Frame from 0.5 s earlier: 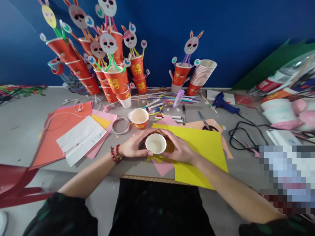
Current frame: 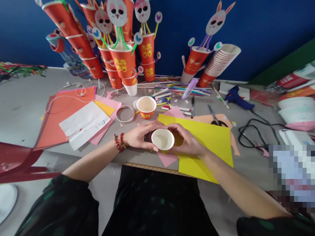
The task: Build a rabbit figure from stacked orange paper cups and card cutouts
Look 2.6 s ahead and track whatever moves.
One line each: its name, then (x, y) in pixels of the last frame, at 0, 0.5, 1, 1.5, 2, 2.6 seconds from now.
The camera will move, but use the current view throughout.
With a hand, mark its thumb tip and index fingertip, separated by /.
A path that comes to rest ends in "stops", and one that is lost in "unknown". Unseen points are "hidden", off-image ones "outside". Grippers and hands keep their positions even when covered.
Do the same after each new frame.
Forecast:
small white paper cup: (163, 140) (165, 141) (164, 140) (163, 139) (161, 139) (162, 128)
left hand: (158, 153)/(169, 128) (157, 150)/(171, 128) (156, 138)/(169, 127) (156, 137)/(169, 126) (160, 150)/(170, 128) (160, 135)/(172, 115)
right hand: (166, 149)/(166, 129) (165, 149)/(163, 131) (165, 150)/(163, 133) (164, 150)/(162, 134) (163, 149)/(164, 137) (164, 137)/(165, 125)

